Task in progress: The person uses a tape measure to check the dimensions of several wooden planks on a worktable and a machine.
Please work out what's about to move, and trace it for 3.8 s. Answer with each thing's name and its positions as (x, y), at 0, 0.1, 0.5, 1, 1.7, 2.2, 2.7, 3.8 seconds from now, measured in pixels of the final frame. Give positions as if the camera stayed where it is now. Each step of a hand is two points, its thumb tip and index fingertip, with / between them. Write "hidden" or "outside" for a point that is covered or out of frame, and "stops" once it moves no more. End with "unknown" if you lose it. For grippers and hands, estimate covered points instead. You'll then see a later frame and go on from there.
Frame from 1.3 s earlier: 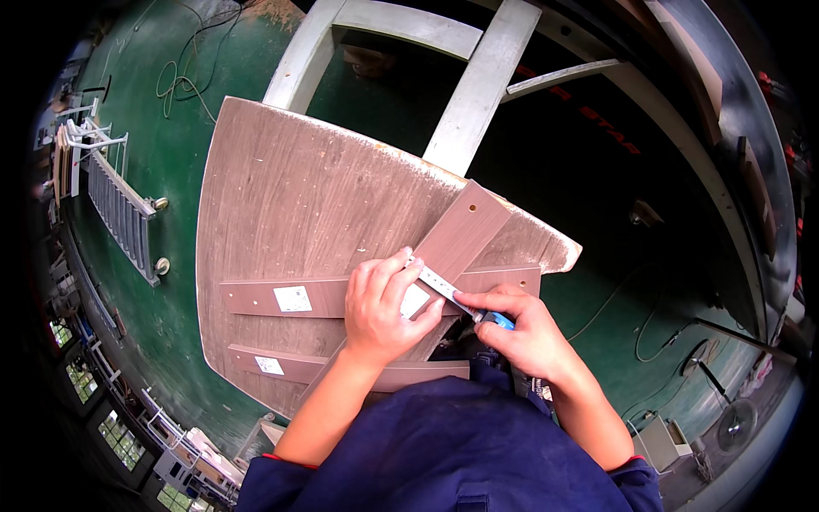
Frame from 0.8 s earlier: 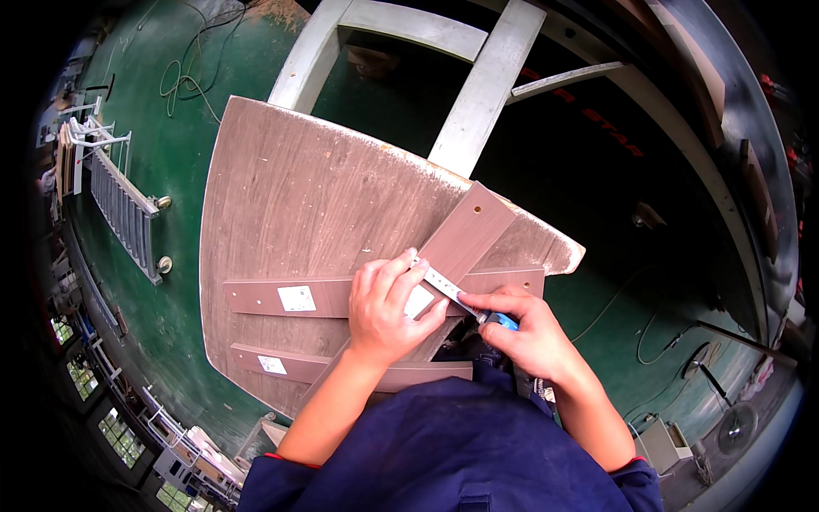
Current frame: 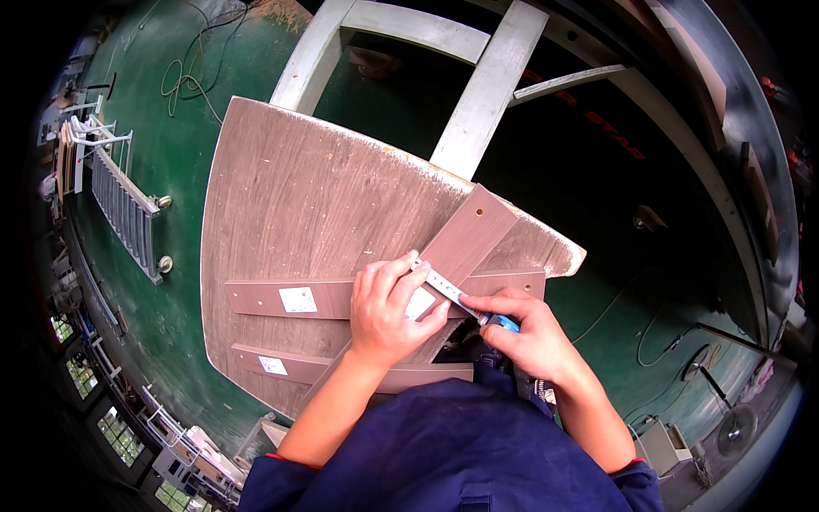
left hand: (437, 301)/(425, 267) (437, 301)/(425, 267) (438, 301)/(425, 267) (438, 302)/(426, 267) (438, 301)/(425, 266) (438, 301)/(425, 268) (438, 301)/(425, 266) (415, 312)/(370, 271)

